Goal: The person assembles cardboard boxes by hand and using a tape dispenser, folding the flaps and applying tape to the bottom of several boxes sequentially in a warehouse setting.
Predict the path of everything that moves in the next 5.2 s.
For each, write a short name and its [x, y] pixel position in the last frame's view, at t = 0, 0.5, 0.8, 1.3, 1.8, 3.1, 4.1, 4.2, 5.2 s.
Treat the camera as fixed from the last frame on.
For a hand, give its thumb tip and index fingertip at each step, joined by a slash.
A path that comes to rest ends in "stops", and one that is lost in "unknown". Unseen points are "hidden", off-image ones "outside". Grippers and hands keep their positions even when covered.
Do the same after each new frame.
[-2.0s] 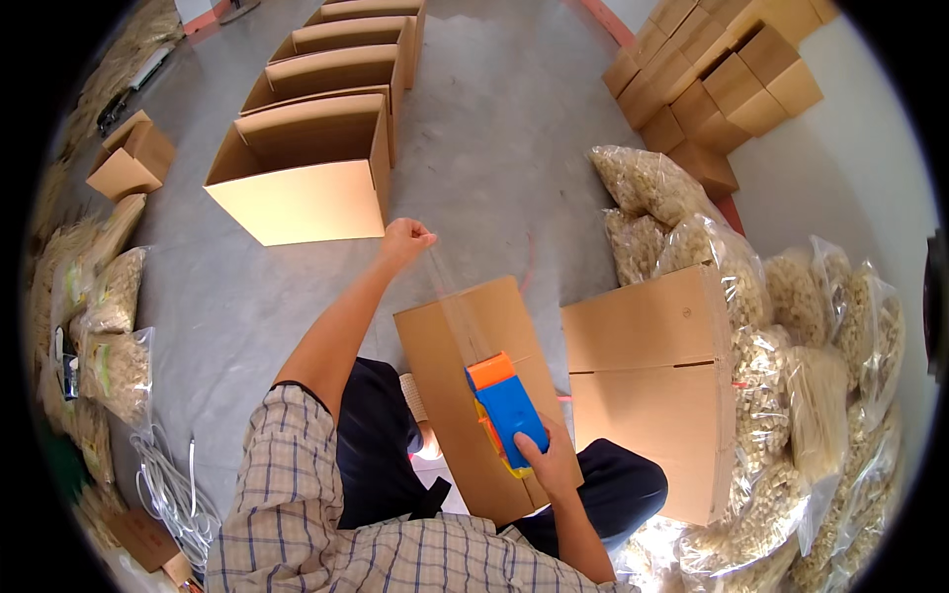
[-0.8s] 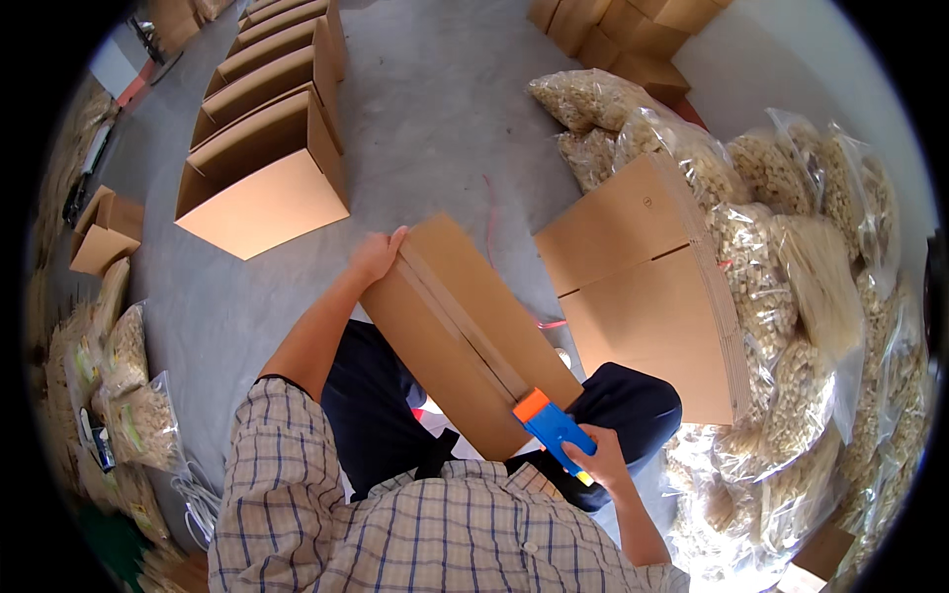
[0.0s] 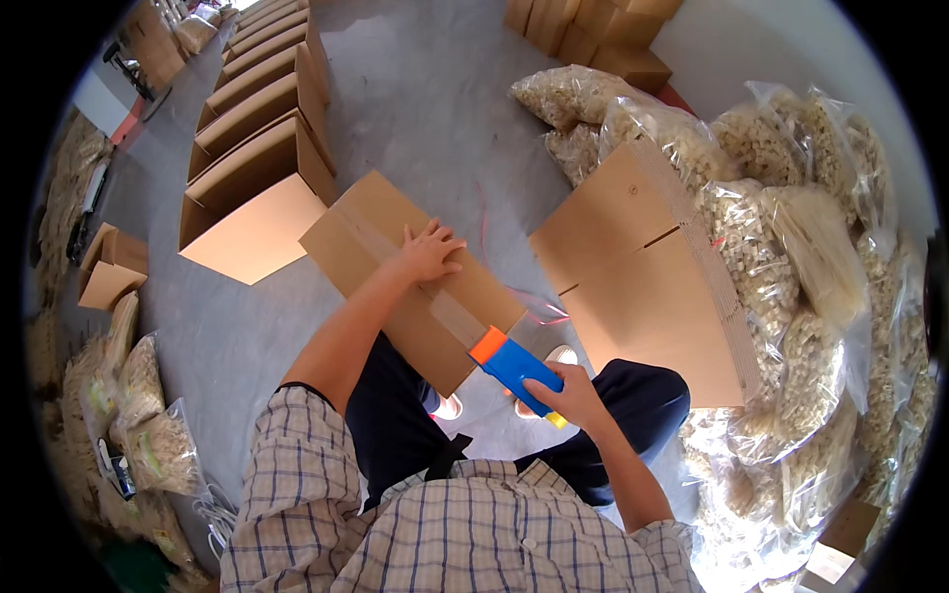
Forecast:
blue and orange tape dispenser: [516, 369] [528, 387] [577, 432] [502, 397] [558, 344] [756, 328] [717, 367] [718, 364] [576, 336]
brown cardboard box: [414, 282] [421, 281] [419, 277] [416, 271] [417, 280] [261, 291] [244, 282] stops
brown cardboard box: [641, 273] [641, 273] [641, 273] [641, 273] [641, 273] [641, 273] [622, 278] [620, 276] [452, 294]
left hand: [457, 271]/[461, 247] [410, 269]/[402, 228] unknown
right hand: [527, 386]/[531, 379] [541, 403]/[543, 399] [575, 439]/[591, 440] [489, 384]/[507, 398] [564, 312]/[557, 322] [728, 331]/[758, 336] [684, 371]/[720, 370] [684, 371]/[720, 370] [554, 386]/[596, 344]

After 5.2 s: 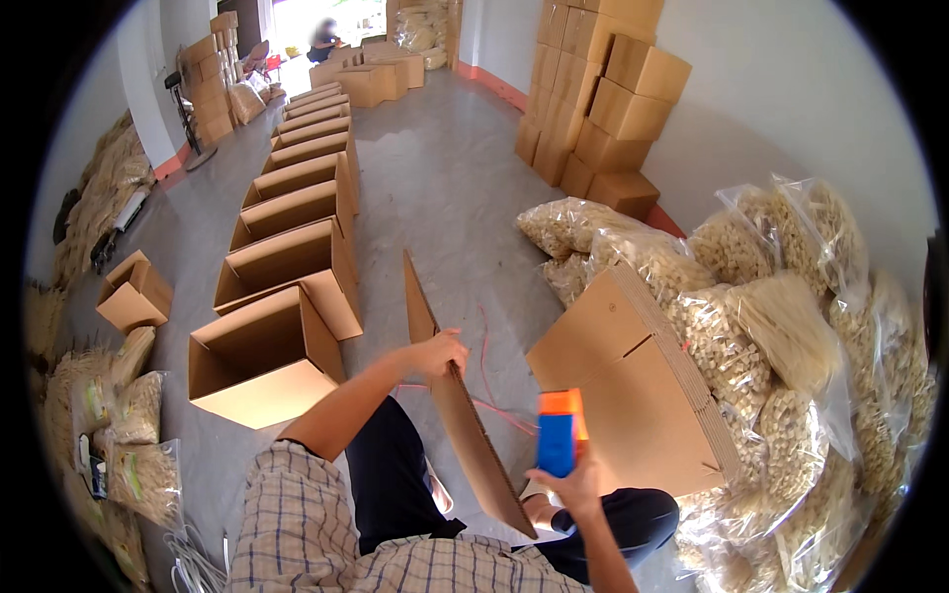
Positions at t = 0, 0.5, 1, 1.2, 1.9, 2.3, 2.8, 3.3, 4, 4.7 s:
blue and orange tape dispenser: [560, 434] [500, 473] [549, 459] [628, 478] [521, 453] [589, 340] [520, 427] [456, 372] [465, 405] [485, 433]
brown cardboard box: [457, 400] [446, 407] [456, 401] [488, 404] [488, 418] [494, 405] [464, 432] [462, 438] [466, 428] [484, 447]
left hand: [449, 375]/[460, 374] [415, 303]/[406, 297] [386, 334]/[383, 307] [378, 346]/[398, 332] [401, 429]/[416, 382] [430, 402]/[424, 346] [419, 355]/[418, 349] [422, 360]/[424, 354] [440, 364]/[444, 374] [430, 390]/[430, 397]
right hand: [539, 475]/[579, 443] [483, 503]/[519, 478] [530, 481]/[570, 473] [607, 486]/[625, 487] [516, 467]/[530, 457] [583, 355]/[582, 353] [522, 436]/[526, 429] [471, 380]/[467, 378] [475, 411]/[474, 405] [494, 446]/[496, 439]

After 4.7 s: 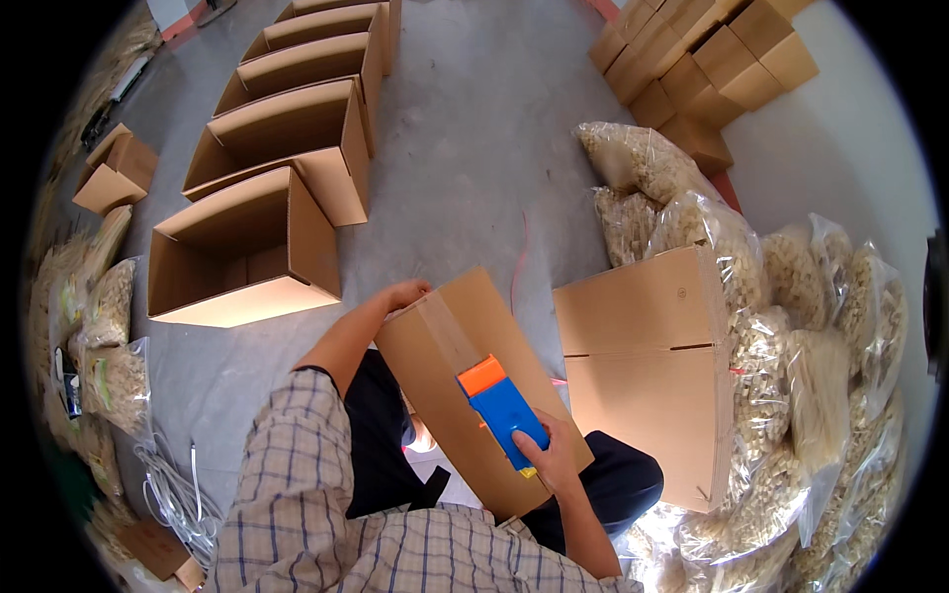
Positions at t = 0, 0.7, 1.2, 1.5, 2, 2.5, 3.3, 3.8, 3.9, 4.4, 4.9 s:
blue and orange tape dispenser: [503, 414] [543, 468] [513, 438] [497, 418] [518, 451] [505, 449] [476, 419] [520, 418] [539, 406] [648, 302] [729, 432]
brown cardboard box: [482, 393] [483, 395] [448, 324] [446, 302] [440, 303] [446, 305] [437, 296] [451, 308] [457, 308] [518, 119] [496, 160]
left hand: [433, 310]/[430, 317] [437, 273]/[419, 290] [444, 274]/[437, 241] [506, 324]/[516, 302] [489, 324]/[507, 302] [461, 306]/[466, 254] [448, 303]/[448, 243] [411, 215]/[386, 181] [414, 209]/[386, 179] [356, 176]/[306, 139] [444, 262]/[431, 204]
right hand: [513, 436]/[513, 421] [553, 489]/[549, 475] [521, 459]/[524, 449] [505, 436]/[509, 427] [525, 467]/[531, 461] [508, 463]/[514, 453] [464, 419]/[483, 429] [544, 402]/[528, 403] [559, 388]/[546, 392] [635, 312]/[643, 313] [702, 429]/[723, 440]

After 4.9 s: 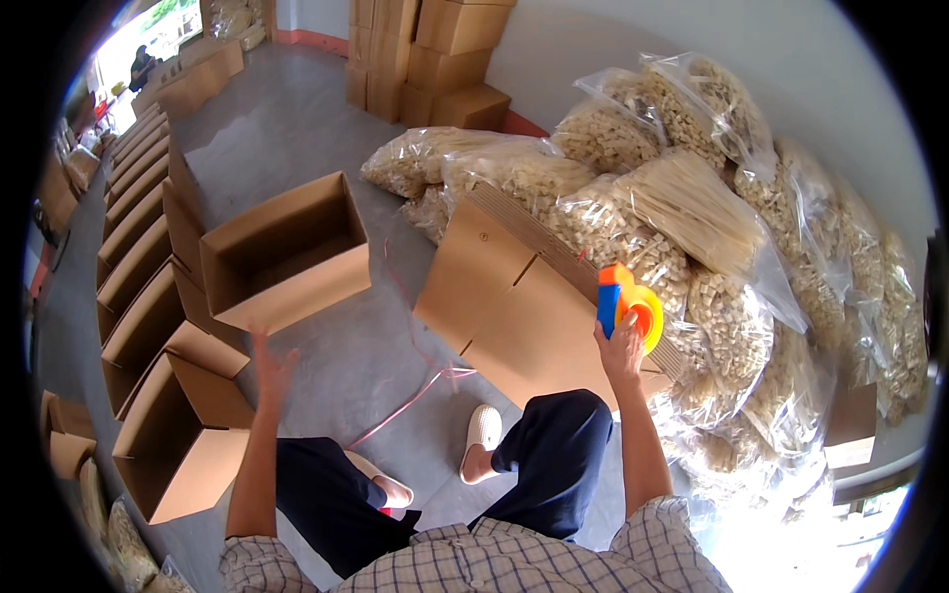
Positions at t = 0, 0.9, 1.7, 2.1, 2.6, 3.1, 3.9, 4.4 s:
blue and orange tape dispenser: [626, 305] [630, 346] [447, 417] [428, 469] [506, 414] [475, 461] [455, 356] [413, 416]
brown cardboard box: [522, 304] [492, 345] [346, 419] [336, 435] [351, 417] [388, 432] [384, 435] [372, 439]
left hand: [292, 355]/[253, 320] [526, 343]/[525, 338] [327, 409]/[330, 400] [230, 353]/[219, 352] [238, 399]/[238, 361] [303, 427]/[302, 373] [328, 401]/[277, 367] [298, 375]/[296, 365]
right hand: [598, 324]/[626, 317] [623, 362]/[632, 349] [447, 470]/[474, 413] [427, 504]/[449, 460] [496, 433]/[519, 418] [480, 500]/[485, 465] [467, 369]/[469, 352] [417, 431]/[420, 415]

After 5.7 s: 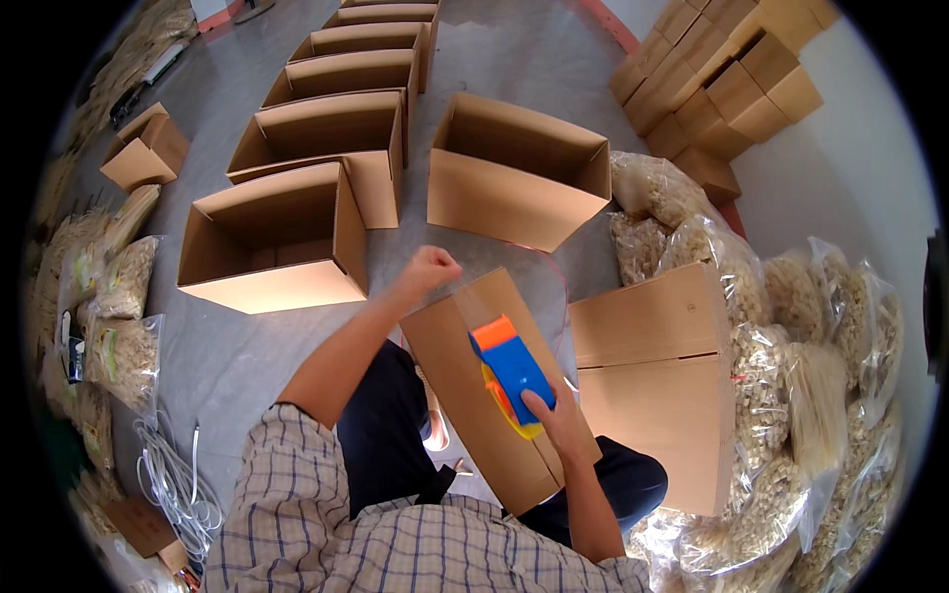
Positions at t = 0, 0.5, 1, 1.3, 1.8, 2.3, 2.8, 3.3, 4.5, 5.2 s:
blue and orange tape dispenser: [512, 375] [512, 392] [514, 389] [572, 497] [527, 420] [528, 446] [564, 517] [496, 452] [695, 408] [718, 460]
brown cardboard box: [498, 390] [495, 396] [503, 391] [507, 392] [482, 325] [489, 326] [482, 321] [475, 317] [524, 251] [520, 163]
left hand: [460, 273]/[454, 274] [449, 312]/[443, 315] [462, 280]/[444, 295] [460, 272]/[438, 287] [519, 342]/[536, 318] [479, 315]/[489, 270] unknown
right hand: [525, 395]/[524, 381] [524, 413]/[523, 403] [530, 413]/[526, 403] [580, 503]/[575, 500] [534, 434]/[536, 431] [532, 460]/[532, 456] [558, 513]/[564, 515] [497, 432]/[495, 445] [683, 423]/[693, 408] [690, 464]/[714, 469]

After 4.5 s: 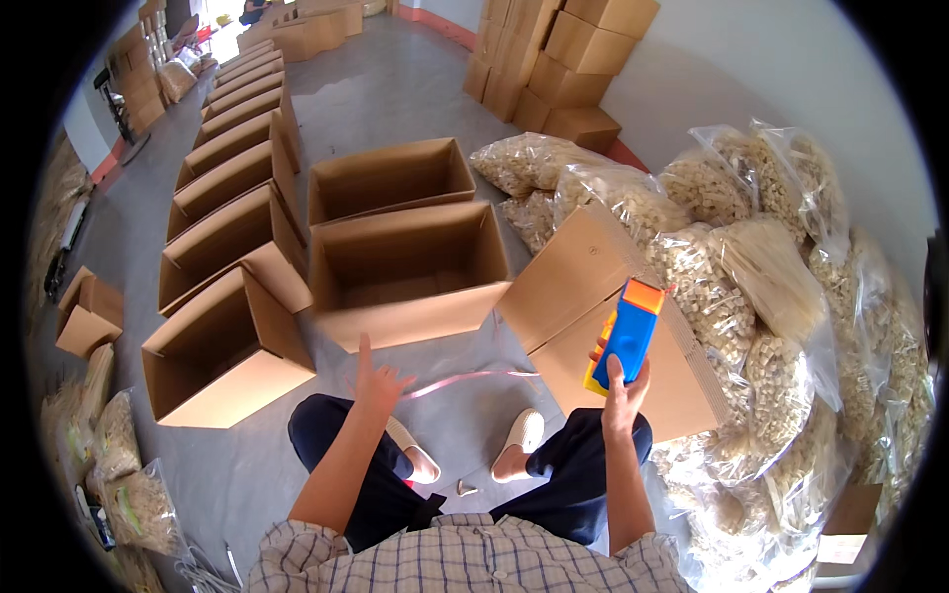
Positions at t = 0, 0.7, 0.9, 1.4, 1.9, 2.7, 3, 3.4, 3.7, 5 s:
blue and orange tape dispenser: [624, 337] [696, 373] [694, 376] [694, 365] [662, 412] [725, 425] [738, 413] [667, 323] [502, 392] [517, 418]
brown cardboard box: [409, 274] [388, 200] [379, 189] stops
brown cardboard box: [601, 323] [601, 323] [601, 323] [601, 323] [610, 330] [584, 348] [566, 335] [492, 305] [423, 376] [464, 402]
left hand: [377, 352]/[381, 346] [355, 220]/[364, 223] [413, 234]/[408, 220] [609, 337]/[637, 305] [624, 345]/[658, 319] [620, 355]/[628, 346] [572, 331]/[572, 326] [458, 316]/[461, 308] [397, 387]/[396, 379] [384, 396]/[391, 347]
right hand: [616, 356]/[626, 337] [669, 390]/[697, 383] [662, 384]/[689, 378] [666, 380]/[693, 377] [653, 424]/[674, 419] [716, 441]/[721, 431] [709, 430]/[732, 423] [637, 369]/[685, 344] [486, 434]/[530, 394] [514, 459]/[534, 432]

